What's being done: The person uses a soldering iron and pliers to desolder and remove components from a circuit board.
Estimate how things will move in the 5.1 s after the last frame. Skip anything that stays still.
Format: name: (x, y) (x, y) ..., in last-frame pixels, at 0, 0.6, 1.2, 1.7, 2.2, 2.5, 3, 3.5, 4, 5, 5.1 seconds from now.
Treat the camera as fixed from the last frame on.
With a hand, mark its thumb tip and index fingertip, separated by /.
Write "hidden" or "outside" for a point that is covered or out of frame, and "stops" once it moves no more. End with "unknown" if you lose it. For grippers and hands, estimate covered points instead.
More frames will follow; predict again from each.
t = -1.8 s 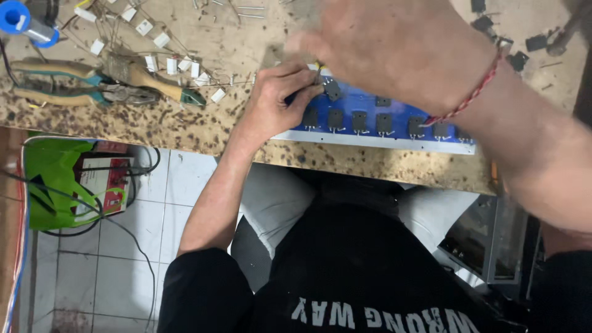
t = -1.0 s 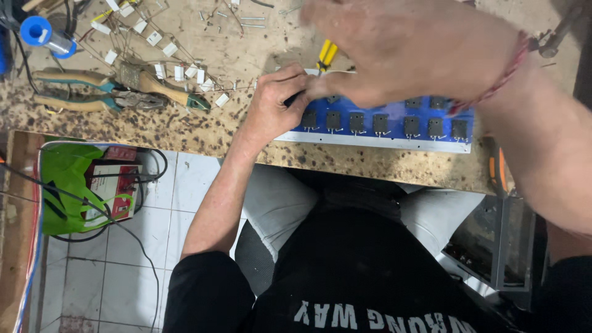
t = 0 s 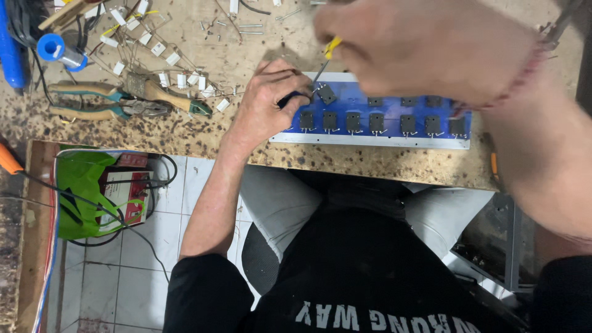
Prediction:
yellow-handled screwdriver: (331, 48) (403, 38) hidden hidden hidden hidden hidden hidden (275, 70) hidden hidden
blue circuit board: (372, 111) (376, 109) (364, 118) (356, 116) (364, 107) (357, 104) (351, 119) (359, 119) (365, 115) (371, 109) (371, 109)
left hand: (309, 100)/(310, 88) (348, 44)/(352, 43) (288, 89)/(295, 80) (287, 88)/(290, 72) (277, 89)/(278, 103) (262, 100)/(255, 111) (282, 91)/(292, 90) (290, 93)/(293, 83) (289, 92)/(293, 86) (302, 76)/(300, 72) (326, 55)/(325, 55)
right hand: (341, 47)/(336, 51) (398, 46)/(394, 36) (292, 58)/(294, 63) (275, 38)/(296, 57) (246, 42)/(262, 23) (227, 20)/(243, 61) (249, 55)/(248, 47) (273, 61)/(305, 76) (288, 62)/(296, 68) (453, 30)/(469, 24) (385, 9)/(436, 52)

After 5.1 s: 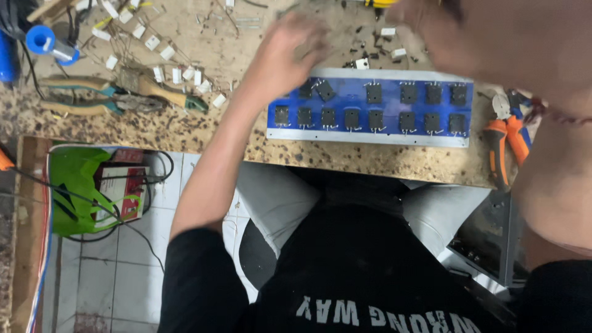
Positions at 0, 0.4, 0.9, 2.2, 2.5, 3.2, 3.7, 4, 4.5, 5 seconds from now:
blue circuit board: (370, 107) (338, 132) (338, 128) (362, 103) (356, 116) (357, 132) (363, 129) (363, 108) (346, 133) (360, 144)
left hand: (323, 52)/(322, 52) (287, 106)/(299, 104) (279, 102)/(285, 108) (271, 105)/(272, 119) (281, 98)/(284, 103) (285, 105)/(290, 99) (280, 104)/(273, 115) (281, 118)/(266, 126) (281, 103)/(276, 113) (275, 109)/(257, 127)
right hand: (384, 6)/(436, 50) (308, 67)/(308, 77) (292, 73)/(302, 91) (228, 59)/(260, 94) unknown

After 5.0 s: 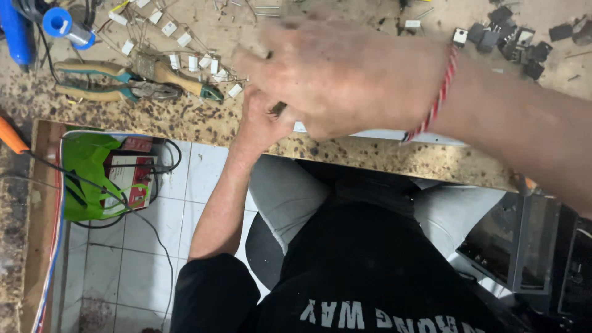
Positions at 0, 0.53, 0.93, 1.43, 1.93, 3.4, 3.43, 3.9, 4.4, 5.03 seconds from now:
yellow-handled screwdriver: hidden hidden hidden (372, 10) (422, 30) hidden hidden hidden hidden hidden
blue circuit board: (384, 135) (376, 126) (380, 123) (395, 100) (399, 102) (388, 119) (388, 118) (395, 94) (395, 95) (372, 117)
left hand: (294, 97)/(275, 115) (296, 99)/(304, 94) (292, 96)/(300, 99) (300, 86)/(308, 67) (354, 11)/outside (331, 90)/(343, 88) (331, 92)/(342, 89) (316, 93)/(323, 106) (316, 95)/(314, 112) (331, 92)/(330, 93)
right hand: (305, 94)/(280, 76) (266, 99)/(302, 56) (295, 86)/(284, 80) (367, 10)/(424, 55) (396, 34)/(418, 40) (325, 55)/(345, 58) (325, 53)/(343, 59) (314, 40)/(323, 89) (326, 31)/(316, 78) (336, 44)/(348, 67)

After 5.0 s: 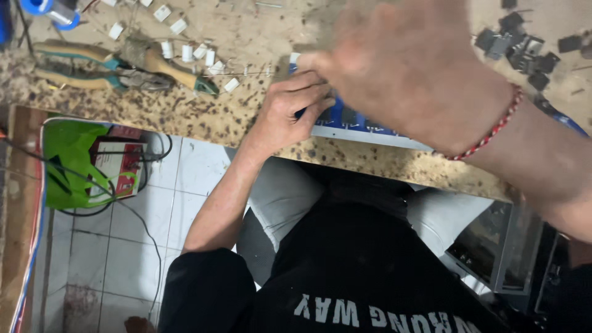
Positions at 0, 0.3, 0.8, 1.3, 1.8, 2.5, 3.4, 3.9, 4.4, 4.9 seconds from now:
blue circuit board: (375, 125) (387, 142) (397, 132) (400, 146) (389, 140) (408, 118) (412, 103) (410, 100) (405, 100) (403, 99)
left hand: (334, 96)/(332, 97) (334, 101)/(329, 109) (331, 98)/(335, 100) (329, 96)/(331, 103) (318, 102)/(315, 110) (382, 70)/(407, 55) (390, 120)/(403, 97) (375, 107)/(398, 100) (402, 124)/(400, 91) (399, 123)/(402, 85)
right hand: (342, 48)/(354, 73) (359, 80)/(338, 85) (360, 70)/(350, 80) (330, 94)/(328, 58) (327, 91)/(318, 78) (421, 77)/(467, 94) (549, 114)/(559, 119) (479, 146)/(498, 119) (484, 140)/(500, 121) (486, 129)/(492, 138)

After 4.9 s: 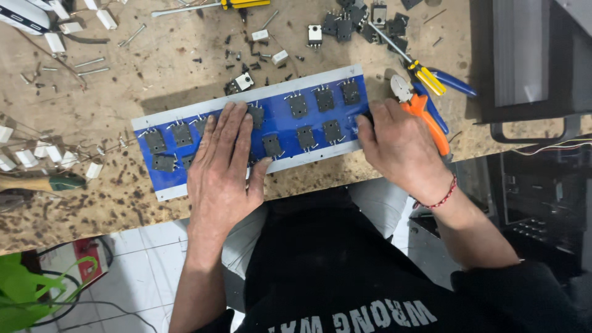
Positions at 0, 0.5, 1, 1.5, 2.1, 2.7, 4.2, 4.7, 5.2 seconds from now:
black power transistor: (365, 120) (374, 119) (384, 118) hidden hidden hidden hidden hidden hidden
black power transistor: (325, 100) (325, 100) (325, 100) (325, 100) (325, 100) (325, 100) (325, 100) (325, 96) (373, 77)
handful of black transistors: hidden hidden (382, 119) (357, 123) (324, 129) hidden (384, 72) (381, 76) (377, 79)
left hand: (267, 153)/(250, 116) (266, 153)/(248, 116) (266, 154)/(248, 118) (268, 155)/(248, 119) (240, 154)/(241, 122) (213, 152)/(220, 117) (223, 152)/(219, 123) stops
right hand: (361, 118)/(372, 122) (317, 129)/(358, 121) (389, 109)/(377, 112) (287, 136)/(326, 131) (303, 116)/(308, 137) (267, 150)/(297, 149) (380, 57)/(371, 69) (310, 102)/(349, 109) (373, 70)/(369, 88)

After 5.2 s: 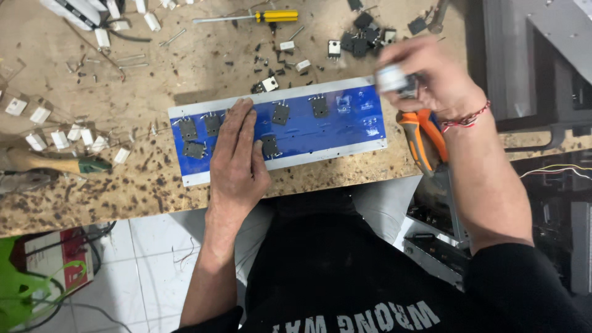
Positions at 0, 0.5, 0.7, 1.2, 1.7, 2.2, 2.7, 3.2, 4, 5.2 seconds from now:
black power transistor: (319, 107) (327, 106) (326, 99) (356, 100) hidden hidden hidden hidden hidden hidden
black power transistor: (280, 114) (280, 114) (280, 114) (280, 114) (288, 103) hidden hidden hidden hidden hidden
black power transistor: (269, 146) (269, 146) (269, 146) (269, 146) (269, 146) (269, 146) (269, 146) (269, 146) (291, 111) hidden
handful of black transistors: (396, 81) (380, 88) (372, 91) (354, 98) (356, 73) (357, 53) outside (361, 7) (350, 26) (350, 26)
left hand: (254, 139)/(256, 111) (256, 138)/(260, 112) (256, 139)/(259, 114) (256, 139)/(259, 114) (235, 149)/(240, 125) (154, 162)/(148, 140) (175, 163)/(166, 137) (173, 157)/(174, 131) (167, 162)/(169, 135) (165, 164)/(168, 135)
right hand: (393, 74)/(389, 88) (314, 108)/(344, 112) (307, 107)/(345, 109) (353, 69)/(324, 82) (262, 111)/(303, 108) (349, 35)/(344, 39) (366, 12)/(359, 6) (309, 65)/(318, 82) (292, 101)/(291, 111) (223, 120)/(251, 110)

